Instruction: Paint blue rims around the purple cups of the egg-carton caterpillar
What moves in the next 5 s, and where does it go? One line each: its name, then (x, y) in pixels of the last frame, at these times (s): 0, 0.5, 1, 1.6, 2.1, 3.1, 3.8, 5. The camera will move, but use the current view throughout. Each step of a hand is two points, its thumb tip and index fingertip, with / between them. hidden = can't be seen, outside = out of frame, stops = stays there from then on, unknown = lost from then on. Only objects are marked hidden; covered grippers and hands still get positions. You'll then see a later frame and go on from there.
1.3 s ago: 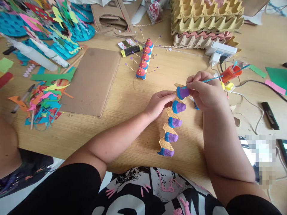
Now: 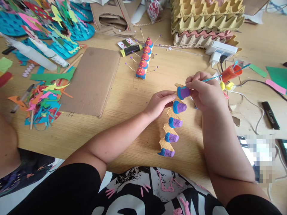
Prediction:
yellow egg-carton caterpillar with purple and blue cups: (174, 122) (174, 122) (174, 123) (174, 123) (174, 123) (174, 124) (174, 124) (168, 125)
thin blue brush-like craft tool: (205, 80) (205, 80) (205, 81) (201, 82) (201, 82) (204, 82) (200, 84) (193, 78)
left hand: (179, 93)/(178, 94) (179, 93)/(178, 95) (179, 93)/(178, 94) (179, 94)/(179, 94) (180, 94)/(179, 95) (180, 94)/(179, 95) (176, 86)/(178, 94) (171, 81)/(175, 91)
right hand: (183, 83)/(196, 84) (182, 83)/(196, 85) (180, 82)/(194, 86) (179, 85)/(192, 86) (181, 85)/(193, 85) (182, 83)/(195, 84) (179, 86)/(191, 87) (183, 73)/(187, 79)

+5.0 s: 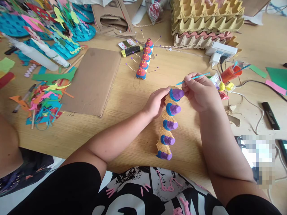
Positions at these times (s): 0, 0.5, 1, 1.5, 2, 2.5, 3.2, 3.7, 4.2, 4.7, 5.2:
yellow egg-carton caterpillar with purple and blue cups: (169, 125) (166, 126) (166, 118) (165, 121) (172, 119) (170, 117) (168, 118) stops
thin blue brush-like craft tool: (193, 78) (194, 77) (190, 86) (189, 99) (197, 98) (199, 102) (197, 103) (196, 106) (197, 105) (196, 105) (198, 101)
left hand: (171, 81)/(175, 91) (166, 78)/(172, 91) (162, 80)/(169, 85) (165, 82)/(176, 90) (174, 95)/(178, 93) (171, 92)/(173, 91) (172, 93)/(176, 92) (173, 95)/(175, 92) stops
right hand: (183, 74)/(187, 80) (185, 68)/(181, 79) (176, 80)/(179, 85) (177, 100)/(183, 97) (186, 99)/(190, 96) (216, 96)/(196, 106) (189, 97)/(187, 103) (183, 100)/(185, 104) (182, 100)/(187, 103) (181, 102)/(186, 103) (186, 98)/(188, 102)

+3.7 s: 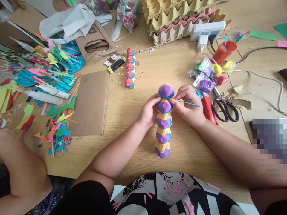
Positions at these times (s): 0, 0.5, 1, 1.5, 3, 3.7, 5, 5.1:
thin blue brush-like craft tool: (184, 102) (185, 101) (185, 101) (186, 97) (186, 97) stops
right hand: (168, 101)/(174, 102) (167, 101)/(176, 101) (167, 102)/(175, 102) (172, 97)/(176, 99) (172, 97)/(178, 99) (173, 98)/(180, 100) stops

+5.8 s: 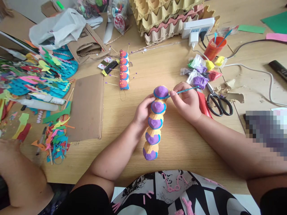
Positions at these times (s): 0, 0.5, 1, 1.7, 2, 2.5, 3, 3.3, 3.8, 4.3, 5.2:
left hand: (155, 97)/(158, 86) (156, 95)/(159, 87) (154, 92)/(158, 88) (153, 95)/(158, 87) (154, 96)/(161, 88) (155, 96)/(162, 90) (156, 96)/(162, 93) (157, 99)/(160, 98) (157, 98)/(159, 98) unknown
right hand: (169, 91)/(174, 95) (170, 90)/(173, 95) (170, 90)/(173, 93) (173, 89)/(175, 92) (172, 89)/(176, 92) (173, 88)/(176, 91) (176, 87)/(177, 91) (175, 86)/(176, 90) (175, 87)/(176, 91) (173, 90)/(174, 93) (167, 96)/(173, 96)

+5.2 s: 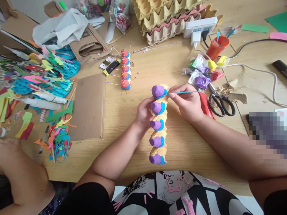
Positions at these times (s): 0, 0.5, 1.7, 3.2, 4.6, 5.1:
right hand: (169, 95)/(174, 95) (170, 95)/(175, 95) (171, 91)/(177, 93) (173, 89)/(177, 92) stops

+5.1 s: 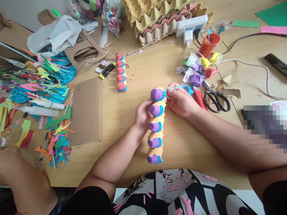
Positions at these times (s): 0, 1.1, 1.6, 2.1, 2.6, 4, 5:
thin blue brush-like craft tool: (175, 88) (176, 86) (176, 87) (175, 91) (174, 95) (170, 93) (171, 92)
right hand: (167, 87)/(171, 90) (169, 86)/(174, 88) (168, 86)/(173, 88) (165, 91)/(171, 91) (163, 93)/(168, 93) stops

